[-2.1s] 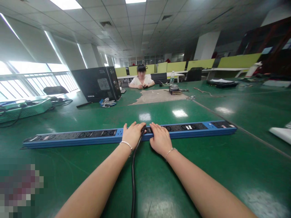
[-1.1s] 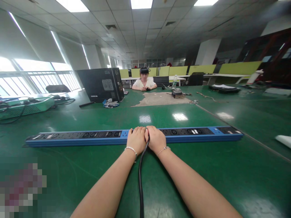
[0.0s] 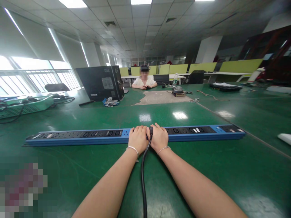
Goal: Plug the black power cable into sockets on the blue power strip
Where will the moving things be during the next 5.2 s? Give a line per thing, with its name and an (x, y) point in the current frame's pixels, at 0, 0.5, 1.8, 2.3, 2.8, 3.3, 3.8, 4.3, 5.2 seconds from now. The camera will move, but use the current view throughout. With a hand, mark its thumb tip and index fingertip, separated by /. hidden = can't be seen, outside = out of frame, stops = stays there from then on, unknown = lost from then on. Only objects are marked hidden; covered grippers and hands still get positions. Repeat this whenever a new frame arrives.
black power cable: (142, 170) (204, 167) (199, 176) (233, 176) (236, 177) (234, 179) (233, 178) (259, 176) (248, 180)
left hand: (148, 133)/(147, 128) (155, 139)/(147, 127) stops
right hand: (149, 127)/(149, 126) (188, 118)/(183, 119) (182, 129)/(182, 125) (216, 120)/(211, 116) (211, 124)/(208, 121) (208, 127)/(206, 123) (209, 127)/(206, 123) (245, 120)/(233, 116) (218, 127)/(216, 123)

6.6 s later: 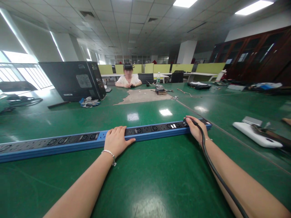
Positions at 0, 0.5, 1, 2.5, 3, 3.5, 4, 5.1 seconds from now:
black power cable: (210, 162) (207, 162) (207, 162) (216, 172) (221, 174) (220, 166) (198, 174) (193, 171)
right hand: (188, 119)/(186, 117) (186, 119)/(185, 119) (186, 120)/(185, 120) (182, 120)/(186, 124) (183, 120)/(190, 124) (189, 112)/(195, 119) (164, 121)/(169, 128) (164, 121)/(169, 128)

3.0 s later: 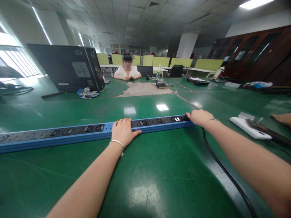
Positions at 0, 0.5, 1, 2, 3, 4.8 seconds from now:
black power cable: (218, 162) (219, 156) (200, 162) (195, 160) (193, 164) hidden
right hand: (186, 114)/(191, 118) (193, 106)/(198, 113) (169, 114)/(173, 121) (168, 115)/(173, 121) (167, 116)/(171, 120) unknown

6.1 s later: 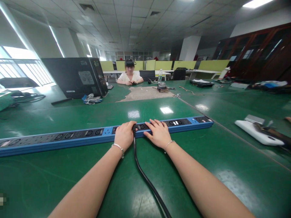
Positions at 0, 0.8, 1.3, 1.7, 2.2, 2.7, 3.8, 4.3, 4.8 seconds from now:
black power cable: (138, 166) (96, 174) (99, 173) (102, 175) (103, 176) (103, 177) (68, 185) (66, 187) (69, 187)
left hand: (135, 128)/(136, 124) (105, 129)/(104, 124) (107, 131)/(107, 125) (110, 134)/(108, 127) (109, 133)/(109, 126) (108, 133)/(109, 126) (75, 133)/(76, 126) (76, 134)/(77, 127) (70, 128)/(74, 126)

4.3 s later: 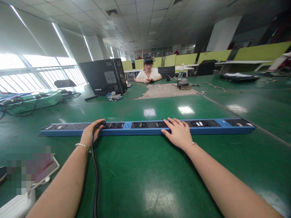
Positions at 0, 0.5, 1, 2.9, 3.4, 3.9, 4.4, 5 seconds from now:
black power cable: (96, 167) (98, 167) (96, 175) hidden (107, 167) (116, 169) (115, 171) (117, 174)
left hand: (103, 125)/(103, 120) (99, 119)/(101, 118) (107, 123)/(104, 127) unknown

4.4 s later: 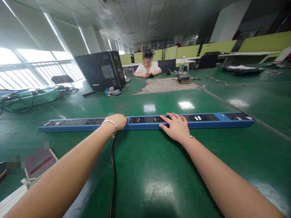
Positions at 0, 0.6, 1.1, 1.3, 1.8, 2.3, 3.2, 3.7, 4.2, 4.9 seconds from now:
black power cable: (113, 165) (115, 167) (115, 164) (115, 164) (121, 157) (136, 162) (140, 163) (140, 166) (140, 163) (144, 164)
left hand: (126, 121)/(125, 122) (126, 120)/(125, 122) (127, 118)/(122, 122) (127, 118)/(122, 123) (133, 108)/(128, 114) (149, 116)/(144, 122) (151, 117)/(150, 118) (152, 120)/(150, 119) (153, 114)/(147, 122) (144, 126)/(139, 115)

